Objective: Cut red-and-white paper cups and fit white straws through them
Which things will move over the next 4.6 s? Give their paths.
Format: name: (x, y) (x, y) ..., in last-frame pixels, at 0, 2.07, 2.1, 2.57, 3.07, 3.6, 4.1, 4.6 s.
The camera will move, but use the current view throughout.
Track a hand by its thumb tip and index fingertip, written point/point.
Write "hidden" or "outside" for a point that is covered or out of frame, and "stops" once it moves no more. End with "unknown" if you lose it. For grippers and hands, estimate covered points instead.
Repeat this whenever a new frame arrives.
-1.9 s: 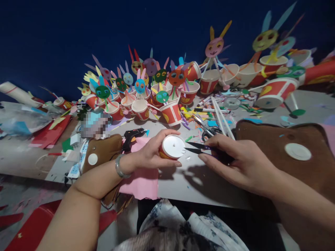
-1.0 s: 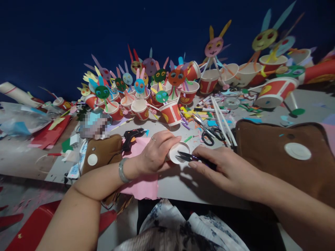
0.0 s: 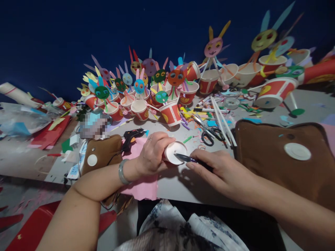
red-and-white paper cup: (175, 153) (165, 143) (165, 143) (165, 140) (162, 131) (166, 138) (187, 150) (181, 147)
dark thread snips: (192, 160) (185, 168) stops
bunch of white straws: (222, 121) (209, 112) (210, 111) (208, 93) (209, 99) (230, 102) (297, 116) (287, 147)
left hand: (180, 168)/(176, 140) (166, 135)/(168, 133) (165, 130)/(167, 132) (162, 125)/(164, 133) (154, 119)/(156, 123) (160, 125)/(160, 126) (179, 158)/(182, 137) (185, 164)/(178, 135)
right hand: (188, 162)/(190, 168) (214, 123)/(216, 118) (214, 124)/(215, 118) (201, 109)/(206, 107) (197, 112)/(200, 106) (198, 117)/(195, 117) (199, 131)/(195, 130) (190, 142)/(186, 146)

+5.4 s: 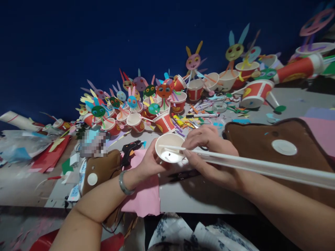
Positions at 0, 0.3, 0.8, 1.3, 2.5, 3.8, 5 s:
red-and-white paper cup: (170, 149) (170, 152) (170, 156) (171, 158) (172, 157) (173, 158) (177, 155)
bunch of white straws: (249, 165) (246, 158) (241, 156) (238, 158) (233, 155) (240, 143) (239, 143)
left hand: (179, 166)/(170, 141) (180, 169)/(170, 141) (185, 171)/(181, 148) (180, 173)/(174, 145) (182, 174)/(174, 145) (181, 176)/(176, 144) (166, 158)/(172, 145)
right hand: (186, 150)/(187, 152) (187, 150)/(186, 152) (184, 153)/(182, 153) (180, 154)/(176, 155) (175, 155)/(174, 158) (171, 157)/(174, 160) (172, 152)/(173, 153)

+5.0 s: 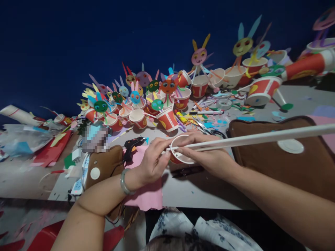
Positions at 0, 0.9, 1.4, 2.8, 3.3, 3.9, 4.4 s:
red-and-white paper cup: (182, 151) (177, 151) (179, 154) (176, 167) (176, 164) (175, 161) (172, 156)
bunch of white straws: (249, 139) (223, 120) (213, 117) (191, 133) (175, 131) (147, 132) (141, 133)
left hand: (171, 154)/(177, 141) (170, 140)/(164, 138) (170, 146)/(174, 145) (176, 158)/(172, 160) (178, 157)/(171, 152) (170, 148)/(168, 149) (172, 148)/(170, 149)
right hand: (177, 147)/(178, 149) (181, 147)/(178, 146) (182, 149)/(181, 148) (174, 162)/(171, 161) (174, 156)/(172, 156) (175, 152)/(174, 152) (174, 158)/(175, 140)

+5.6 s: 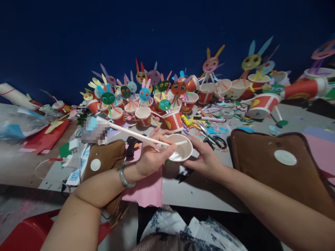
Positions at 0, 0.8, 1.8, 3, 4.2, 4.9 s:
red-and-white paper cup: (179, 149) (175, 148) (173, 150) (175, 150) (182, 142) (181, 137)
bunch of white straws: (139, 135) (144, 134) (155, 131) (157, 131) (182, 100) (182, 99)
left hand: (178, 144)/(172, 147) (177, 143)/(173, 144) (178, 149)/(179, 144) (183, 157)/(179, 143) (171, 131)/(167, 133) (176, 139)/(170, 137)
right hand: (177, 158)/(174, 137) (187, 146)/(183, 143) (189, 142)/(191, 146) (187, 144)/(187, 147) (195, 131)/(196, 132) (193, 129)/(193, 130)

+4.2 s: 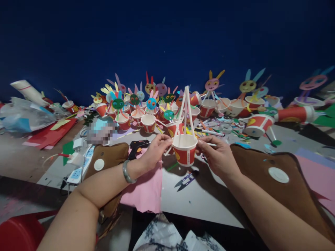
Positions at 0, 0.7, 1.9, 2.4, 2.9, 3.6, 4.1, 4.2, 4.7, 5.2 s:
red-and-white paper cup: (184, 150) (184, 146) (173, 159) (174, 158) (176, 157) (177, 156) (176, 156) (175, 157) stops
bunch of white straws: (187, 113) (187, 112) (164, 133) (165, 135) (168, 138) (179, 139) (179, 142) (178, 144) stops
left hand: (175, 139)/(170, 141) (180, 146)/(173, 144) (177, 143)/(174, 144) (177, 146)/(176, 148) (179, 150)/(178, 151) (177, 147)/(174, 149) (176, 153)/(178, 155) (175, 156)/(176, 158) (177, 159)/(176, 163) (177, 158)/(175, 163)
right hand: (197, 141)/(198, 143) (195, 140)/(195, 141) (185, 155)/(182, 155) (184, 154)/(183, 153) (189, 154)/(184, 153) (188, 154)/(186, 154) (189, 151)/(189, 151) (188, 151)/(190, 151) (187, 151)/(187, 153) (188, 154)/(189, 156)

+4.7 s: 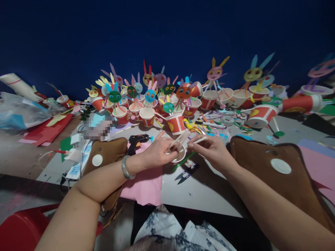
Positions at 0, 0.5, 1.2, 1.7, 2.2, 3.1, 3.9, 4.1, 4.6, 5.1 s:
bunch of white straws: (181, 140) (180, 138) (181, 139) (185, 144) (193, 145) (196, 149) (193, 148) (195, 144) (195, 141) (179, 147)
left hand: (178, 152)/(176, 157) (177, 151)/(176, 157) (179, 152)/(176, 157) (182, 154)/(175, 160) (171, 143)/(179, 138) (186, 168)/(186, 146) (181, 167)/(183, 139) (170, 155)/(174, 144) (178, 145)/(178, 142) (183, 150)/(180, 146)
right hand: (188, 144)/(188, 146) (189, 147)/(190, 150) (185, 149)/(182, 147) (180, 148)/(181, 150) (190, 148)/(188, 151) (190, 154)/(187, 155) (189, 152)/(186, 153) (190, 150)/(187, 151) (189, 148)/(187, 149) (180, 152)/(179, 151)

